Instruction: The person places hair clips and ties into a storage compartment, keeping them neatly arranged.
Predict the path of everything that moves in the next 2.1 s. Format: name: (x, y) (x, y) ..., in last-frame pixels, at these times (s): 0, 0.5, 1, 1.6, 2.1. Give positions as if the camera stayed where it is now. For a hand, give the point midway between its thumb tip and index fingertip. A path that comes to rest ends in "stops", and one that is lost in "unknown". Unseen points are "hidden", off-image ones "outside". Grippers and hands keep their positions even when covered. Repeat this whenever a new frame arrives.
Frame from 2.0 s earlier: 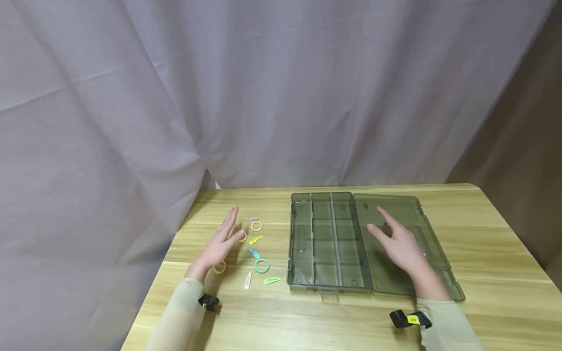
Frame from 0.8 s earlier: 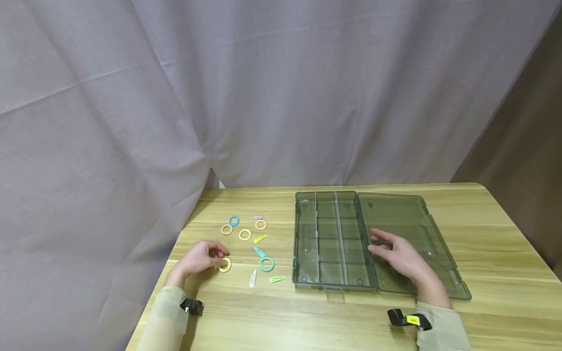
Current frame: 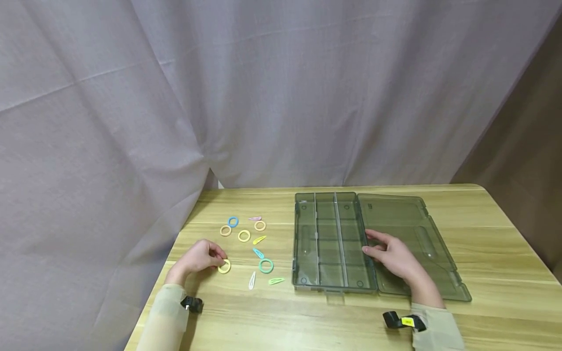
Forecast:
yellow hair tie: (224, 266) (224, 265) (228, 253) (270, 231) (295, 213)
left hand: (236, 261) (235, 260) (241, 248) (282, 225) (306, 208)

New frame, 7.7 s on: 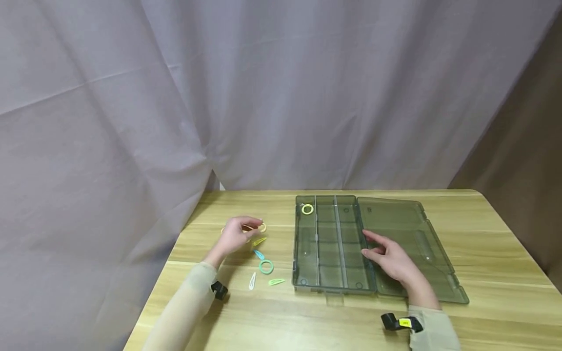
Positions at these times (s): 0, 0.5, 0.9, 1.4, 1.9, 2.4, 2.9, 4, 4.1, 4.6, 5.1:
peach hair tie: hidden hidden hidden (226, 231) (226, 231) (226, 231) (226, 231) (227, 232) (226, 232) (226, 230) (234, 219)
left hand: (271, 227) (250, 229) (242, 227) (236, 224) (235, 226) (236, 226) (236, 227) (236, 227) (236, 227) (237, 224) (246, 214)

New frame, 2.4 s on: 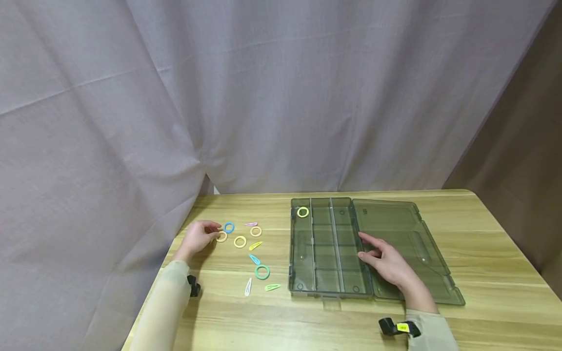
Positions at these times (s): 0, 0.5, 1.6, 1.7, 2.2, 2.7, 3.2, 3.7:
peach hair tie: (221, 236) (221, 236) (222, 236) (221, 236) (221, 234) (229, 223) (262, 221) (282, 225)
left hand: (231, 230) (231, 231) (231, 231) (231, 231) (232, 228) (241, 218) (273, 215) (293, 218)

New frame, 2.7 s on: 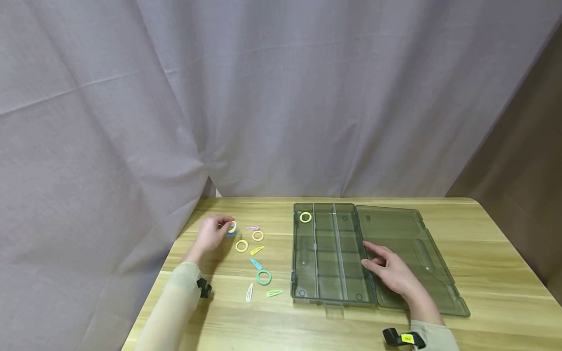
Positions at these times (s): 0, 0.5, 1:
peach hair tie: (231, 226) (264, 225) (285, 229)
left hand: (243, 221) (276, 219) (296, 223)

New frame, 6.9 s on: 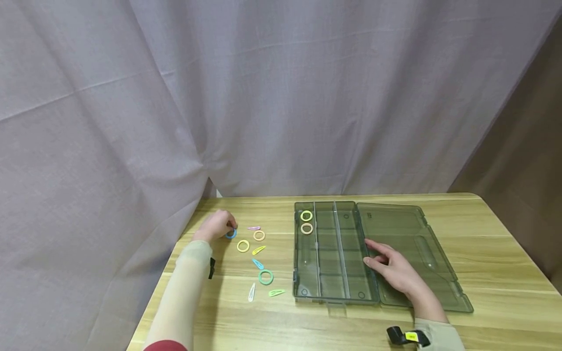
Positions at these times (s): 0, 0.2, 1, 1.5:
blue hair tie: (231, 232) (231, 231) (253, 225) (277, 231)
left hand: (244, 228) (243, 226) (265, 221) (288, 226)

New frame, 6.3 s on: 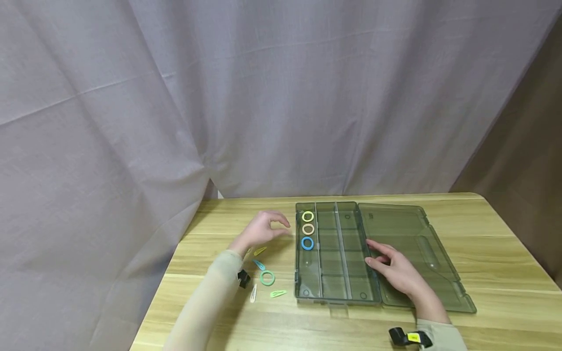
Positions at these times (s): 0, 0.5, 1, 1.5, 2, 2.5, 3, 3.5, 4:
left hand: (298, 230) (271, 233) (255, 243) (249, 245) (252, 244) stops

